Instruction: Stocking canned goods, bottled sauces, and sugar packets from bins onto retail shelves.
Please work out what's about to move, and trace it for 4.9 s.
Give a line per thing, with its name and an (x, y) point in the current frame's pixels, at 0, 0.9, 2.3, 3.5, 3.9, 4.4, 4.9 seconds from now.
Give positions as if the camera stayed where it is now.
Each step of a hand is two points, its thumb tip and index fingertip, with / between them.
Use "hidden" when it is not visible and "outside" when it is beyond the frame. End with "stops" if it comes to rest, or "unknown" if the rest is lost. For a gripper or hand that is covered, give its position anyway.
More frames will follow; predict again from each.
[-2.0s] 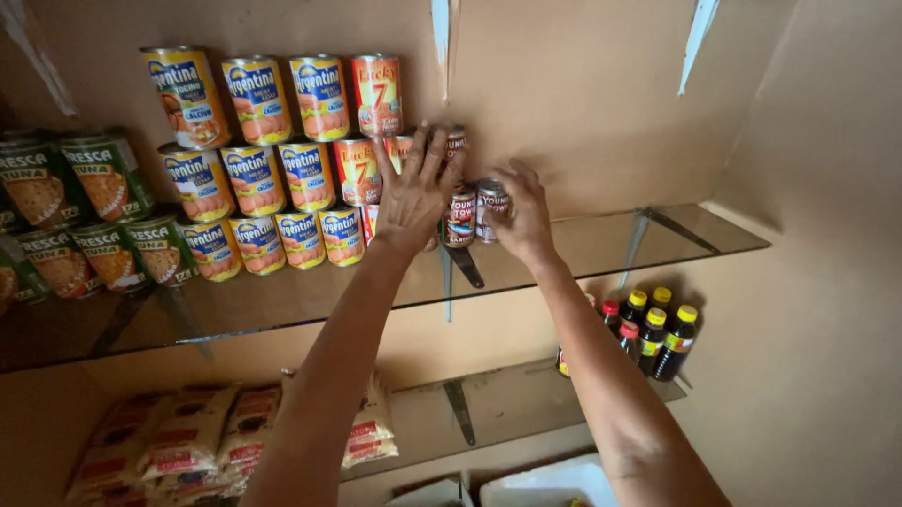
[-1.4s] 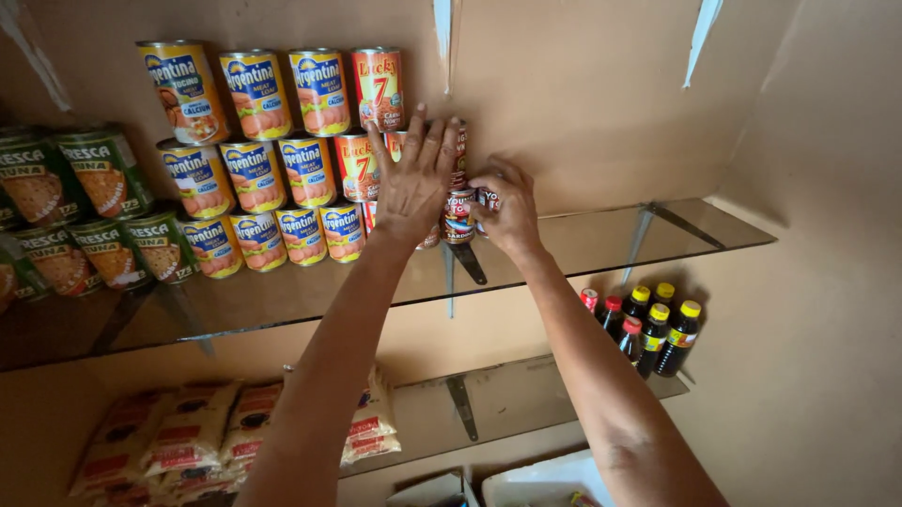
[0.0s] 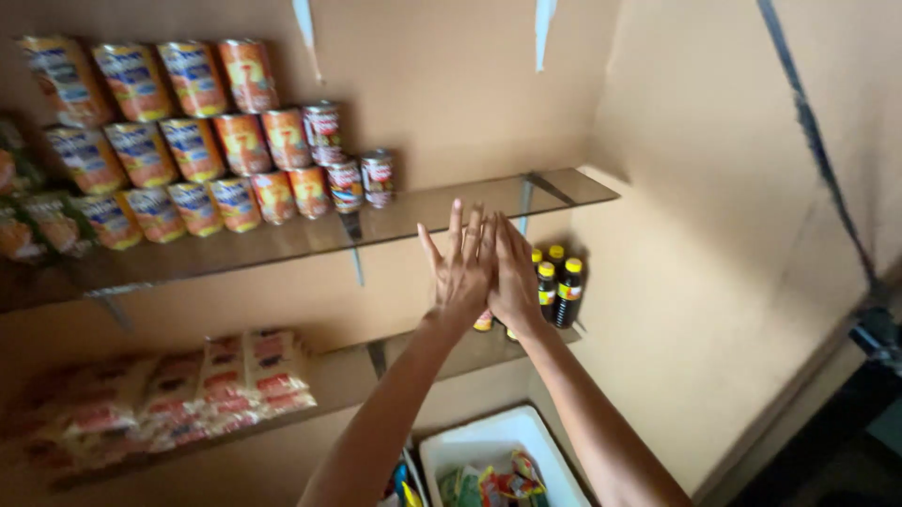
left hand: (488, 262)/(488, 216) (551, 467)/(557, 419) outside outside outside outside outside
right hand: (483, 264)/(499, 215) (546, 460)/(562, 414) outside outside outside outside outside

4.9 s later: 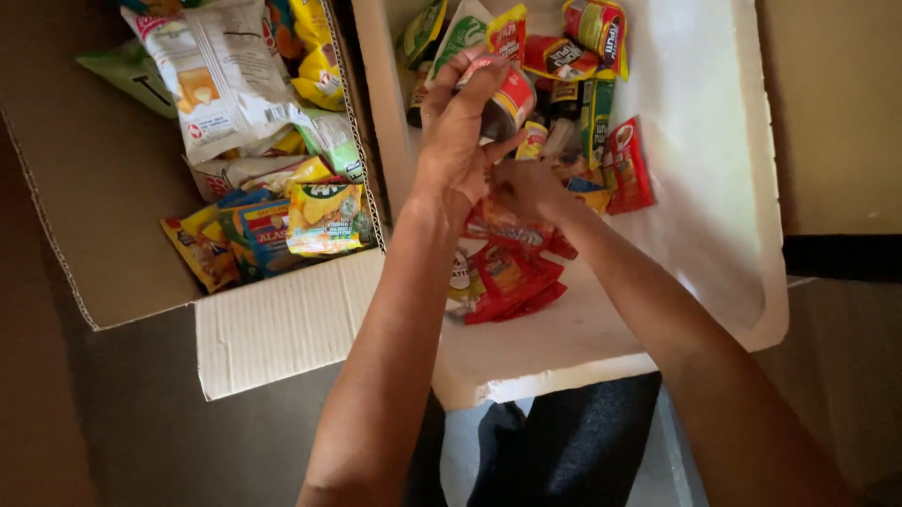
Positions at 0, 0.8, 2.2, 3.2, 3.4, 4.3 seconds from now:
left hand: (495, 66)/(486, 48) (488, 55)/(484, 47) (464, 65)/(485, 64) unknown
right hand: (492, 195)/(493, 187) (519, 206)/(538, 180) (531, 97)/(525, 54) unknown

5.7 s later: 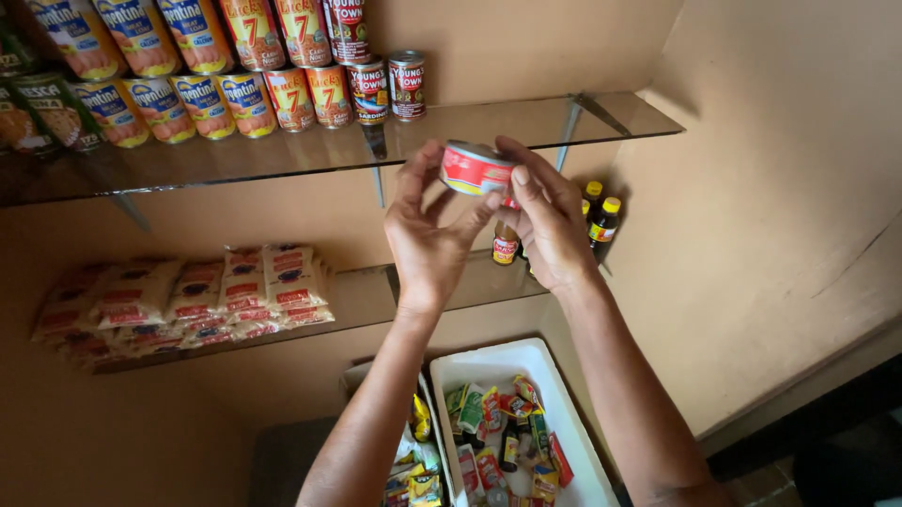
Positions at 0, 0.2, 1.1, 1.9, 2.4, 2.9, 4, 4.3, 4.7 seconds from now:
short red-labelled tin: (476, 169) (476, 171) (457, 173) (448, 114) (422, 65) (390, 25) outside outside outside
left hand: (499, 199)/(440, 144) (503, 216)/(434, 137) (481, 208)/(430, 156) (452, 146)/(409, 88) (426, 106)/(388, 53) (392, 89)/(342, 13) outside outside outside
right hand: (520, 173)/(504, 143) (498, 182)/(490, 136) (486, 188)/(469, 151) (447, 146)/(460, 96) (425, 90)/(437, 51) (396, 65)/(413, 14) outside outside outside

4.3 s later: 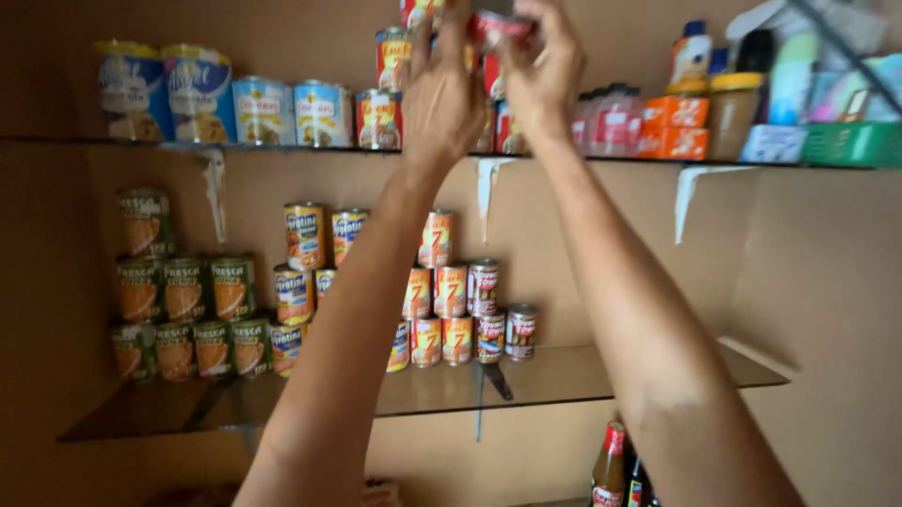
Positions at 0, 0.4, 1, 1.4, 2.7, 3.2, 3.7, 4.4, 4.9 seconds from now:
short red-labelled tin: (500, 31) (506, 9) (499, 25) (491, 37) (475, 40) stops
left hand: (469, 74)/outside (476, 53)/outside (485, 63)/(479, 22) (482, 69)/(478, 39) (481, 88)/(479, 39) (482, 107)/(485, 95) (420, 111)/(428, 94) (432, 119)/(443, 81) (458, 96)/(459, 63)
right hand: (494, 27)/(516, 3) (504, 8)/outside (497, 22)/(512, 13) (499, 32)/(506, 24) (522, 49)/(519, 38) (510, 86)/(515, 83) (519, 94)/(512, 86) (509, 87)/(510, 76) (485, 109)/(476, 89)

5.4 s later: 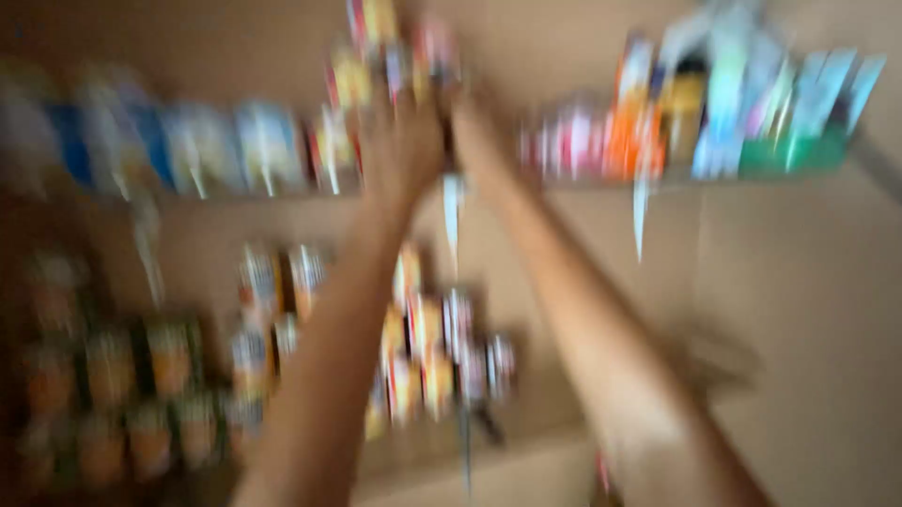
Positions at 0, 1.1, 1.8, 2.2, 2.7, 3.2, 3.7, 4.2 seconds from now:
left hand: (435, 88)/(422, 44) (418, 46)/outside (418, 58)/(395, 5) (422, 64)/(412, 13) (457, 109)/(452, 43) (490, 231)/(488, 197) (561, 411)/(554, 355) outside

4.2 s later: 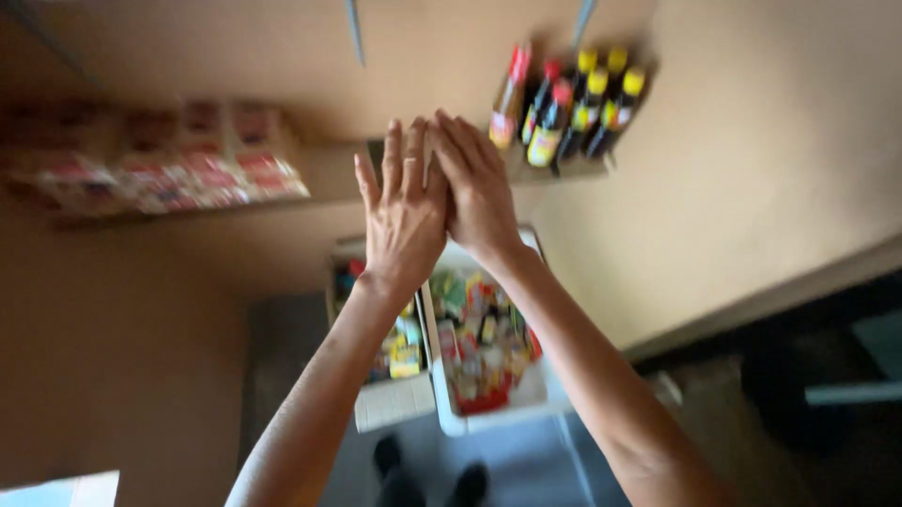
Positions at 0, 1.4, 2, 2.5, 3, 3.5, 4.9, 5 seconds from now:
small can with silver lid: hidden (476, 365) (471, 364) (475, 375) (494, 344) (530, 278) (529, 270) (531, 262)
left hand: (436, 191)/(434, 138) (465, 419)/(472, 401) (464, 383)/(458, 373) (471, 377)/(468, 369) (486, 344)/(482, 336) (519, 282)/(515, 268) (513, 263)/(516, 253) (511, 260)/(515, 251)
right hand: (442, 180)/(434, 126) (474, 412)/(471, 394) (469, 369)/(481, 355) (478, 382)/(483, 373) (496, 342)/(498, 343) (530, 275)/(535, 276) (522, 262)/(524, 255) (517, 270)/(520, 251)

